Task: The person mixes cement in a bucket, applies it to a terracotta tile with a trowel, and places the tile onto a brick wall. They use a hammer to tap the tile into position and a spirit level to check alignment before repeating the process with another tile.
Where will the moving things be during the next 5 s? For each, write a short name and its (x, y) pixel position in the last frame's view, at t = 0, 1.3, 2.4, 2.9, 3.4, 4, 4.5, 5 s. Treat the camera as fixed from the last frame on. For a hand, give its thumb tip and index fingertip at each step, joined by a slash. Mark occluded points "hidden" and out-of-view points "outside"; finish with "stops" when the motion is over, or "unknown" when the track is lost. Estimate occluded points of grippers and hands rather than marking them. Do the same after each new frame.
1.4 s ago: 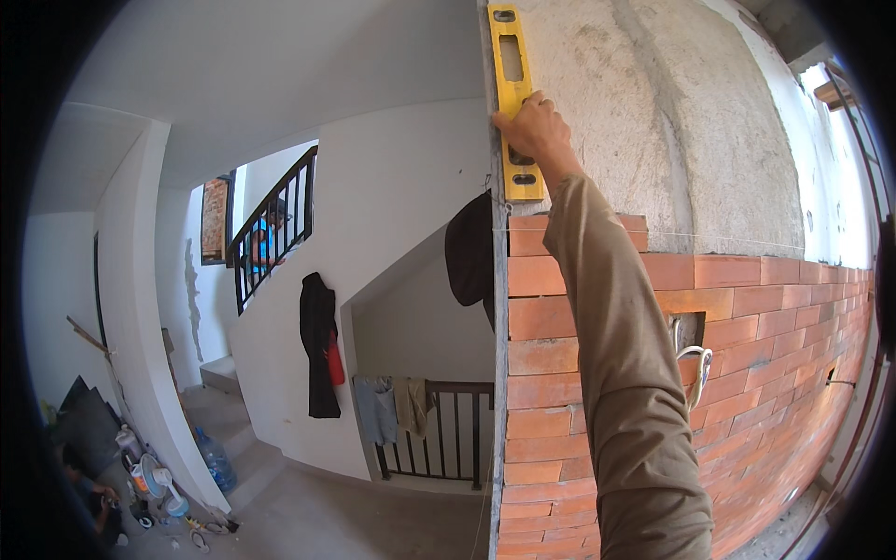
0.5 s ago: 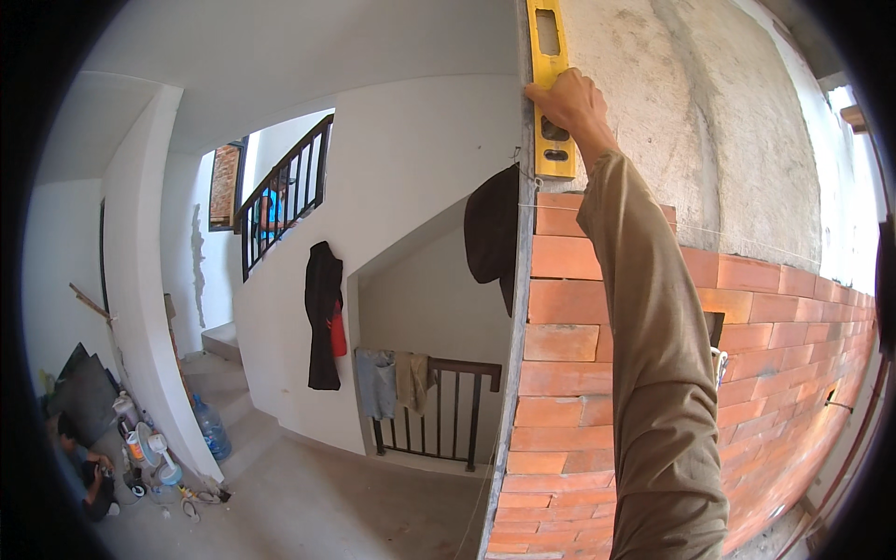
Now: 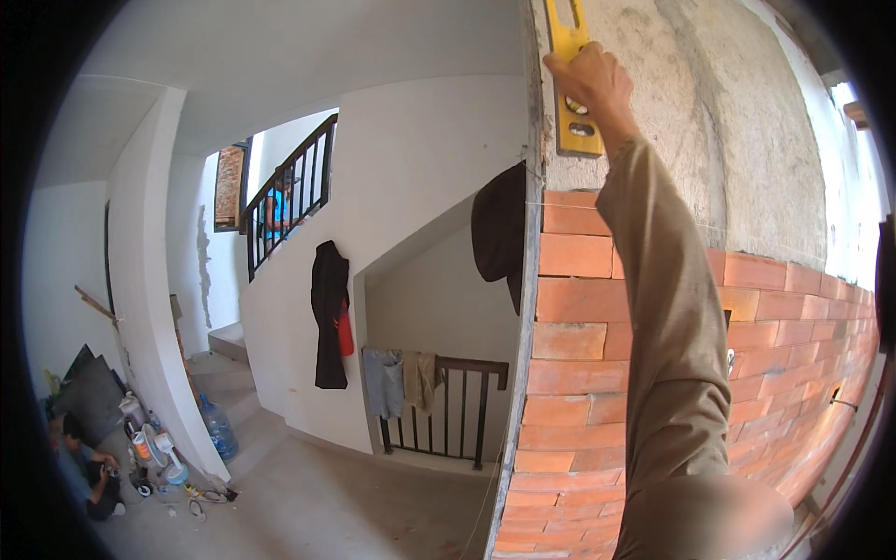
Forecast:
yellow spirit level: (571, 56) outside hidden hidden hidden hidden hidden hidden
left hand: (419, 525)/(409, 524) outside outside outside outside outside outside outside
right hand: (554, 61)/(583, 64) outside unknown

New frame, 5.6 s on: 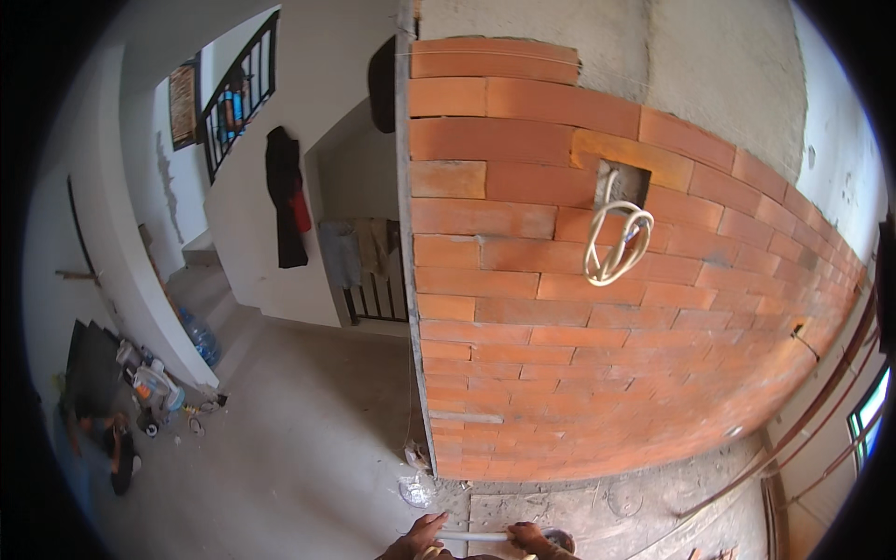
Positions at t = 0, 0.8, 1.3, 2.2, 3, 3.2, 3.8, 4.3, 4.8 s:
hammer with white handle: (479, 536) (525, 442) (668, 248) (668, 127) (656, 111) (654, 110) (655, 113) (650, 111) (665, 147)
left hand: (444, 518)/(442, 524) (417, 459)/(419, 464) (403, 341)/(404, 338) (407, 89)/(390, 92) (417, 78)/(410, 85) (417, 77)/(410, 85) (418, 77)/(412, 86) (415, 77)/(409, 86) (411, 98)/(393, 90)
right hand: (509, 528)/(509, 533) (581, 425)/(584, 409) (728, 277)/(742, 264) (721, 148)/(732, 143) (715, 125)/(724, 120) (714, 125)/(723, 119) (714, 126)/(723, 122) (713, 126)/(724, 122) (727, 167)/(738, 165)

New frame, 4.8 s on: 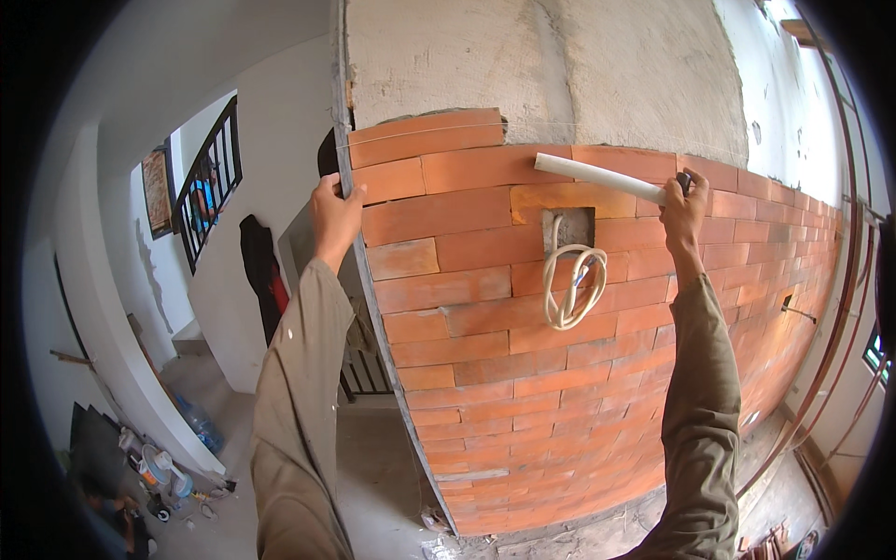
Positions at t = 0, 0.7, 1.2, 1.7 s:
hammer with white handle: (609, 178) (559, 462) outside outside
left hand: (362, 186)/(345, 179) (493, 510)/(493, 488) outside outside
right hand: (673, 179)/(684, 173) (611, 453)/(618, 446) outside outside

